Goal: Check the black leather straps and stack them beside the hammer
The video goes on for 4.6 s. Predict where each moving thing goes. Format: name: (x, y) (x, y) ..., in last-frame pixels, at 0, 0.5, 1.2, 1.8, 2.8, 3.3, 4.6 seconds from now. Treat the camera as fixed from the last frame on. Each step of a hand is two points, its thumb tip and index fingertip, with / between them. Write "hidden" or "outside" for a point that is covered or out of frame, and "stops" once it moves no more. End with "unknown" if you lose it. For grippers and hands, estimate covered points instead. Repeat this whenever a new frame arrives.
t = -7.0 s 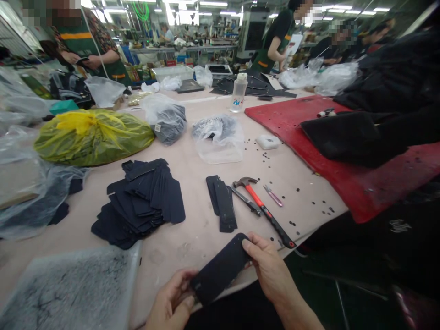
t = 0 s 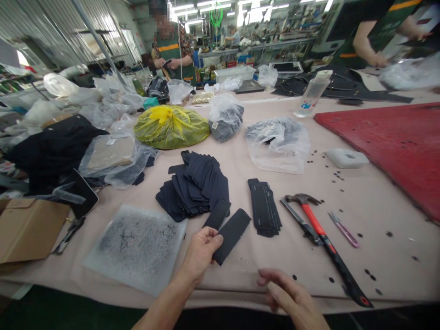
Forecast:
black leather strap: (231, 236) (233, 245) (230, 252) (221, 254) (230, 253) (242, 264) (250, 310)
left hand: (222, 235)/(219, 241) (219, 259)/(221, 262) (216, 267)/(217, 276) (214, 276)/(219, 288) (212, 267)/(210, 275) (224, 271)/(222, 278) (272, 295)/(266, 296)
right hand: (262, 274)/(252, 272) (237, 248)/(237, 261) (230, 262)/(230, 268) (224, 272)/(224, 291) (271, 256)/(266, 268) unknown

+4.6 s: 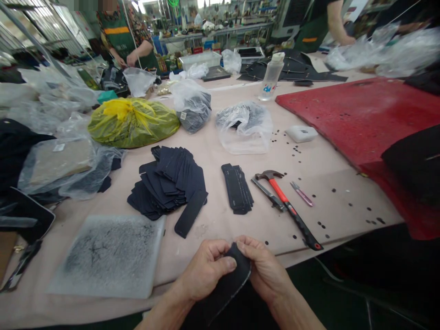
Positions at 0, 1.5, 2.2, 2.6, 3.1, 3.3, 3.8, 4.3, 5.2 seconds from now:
black leather strap: (227, 282) (218, 255) (215, 253) (230, 193) stops
black leather strap: (190, 214) (190, 214) (190, 214) (190, 214) (191, 211) (192, 213) (196, 231) (217, 236) (244, 241)
left hand: (238, 264)/(236, 266) (218, 255)/(216, 258) (216, 237)/(220, 240) (230, 180)/(228, 176) (184, 226)/(181, 216) (182, 232)/(181, 227) (183, 239)/(183, 243) (209, 242)/(208, 244) (224, 261)/(227, 265)

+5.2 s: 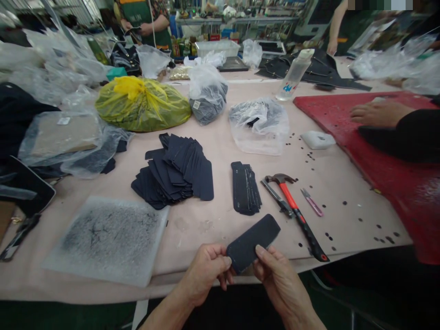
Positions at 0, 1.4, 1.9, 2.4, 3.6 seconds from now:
black leather strap: (252, 243) (221, 254) stops
left hand: (232, 262)/(234, 266) (214, 277)/(219, 275) (214, 274)/(219, 280) (216, 277)/(210, 289) (215, 281)/(215, 292)
right hand: (256, 244)/(254, 250) (233, 253)/(246, 265) (227, 262)/(224, 270) (227, 270)/(225, 288) (226, 270)/(226, 280)

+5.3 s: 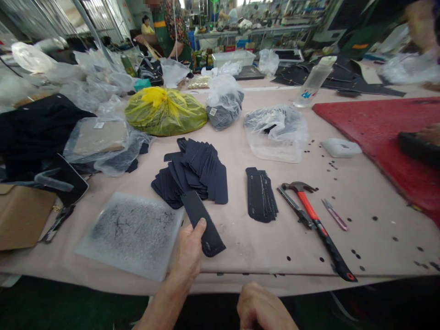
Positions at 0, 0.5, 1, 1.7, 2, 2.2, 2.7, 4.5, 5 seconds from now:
black leather strap: (203, 223) (231, 245) (249, 262) (250, 253) (245, 242) (246, 247) (245, 248) (260, 193) (258, 194)
left hand: (210, 220)/(214, 225) (235, 244)/(242, 256) (255, 277)/(249, 289) (227, 241)/(233, 231) (237, 260)/(242, 260) (241, 262)/(251, 258) (245, 268)/(252, 278) unknown

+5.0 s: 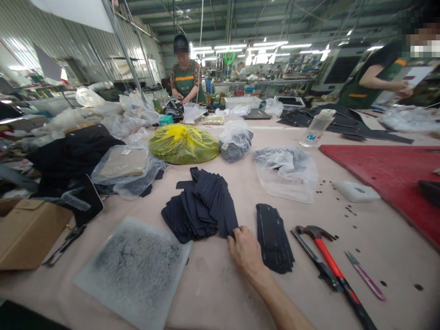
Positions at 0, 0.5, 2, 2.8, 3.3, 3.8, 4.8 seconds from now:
black leather strap: (230, 216) (231, 253) (232, 293) (238, 294) (232, 315) (231, 299) (264, 234)
right hand: (232, 238)/(232, 239) (250, 269)/(245, 284) (240, 320)/(233, 319) (247, 328)/outside outside outside/(254, 329) (250, 255)/(244, 237)

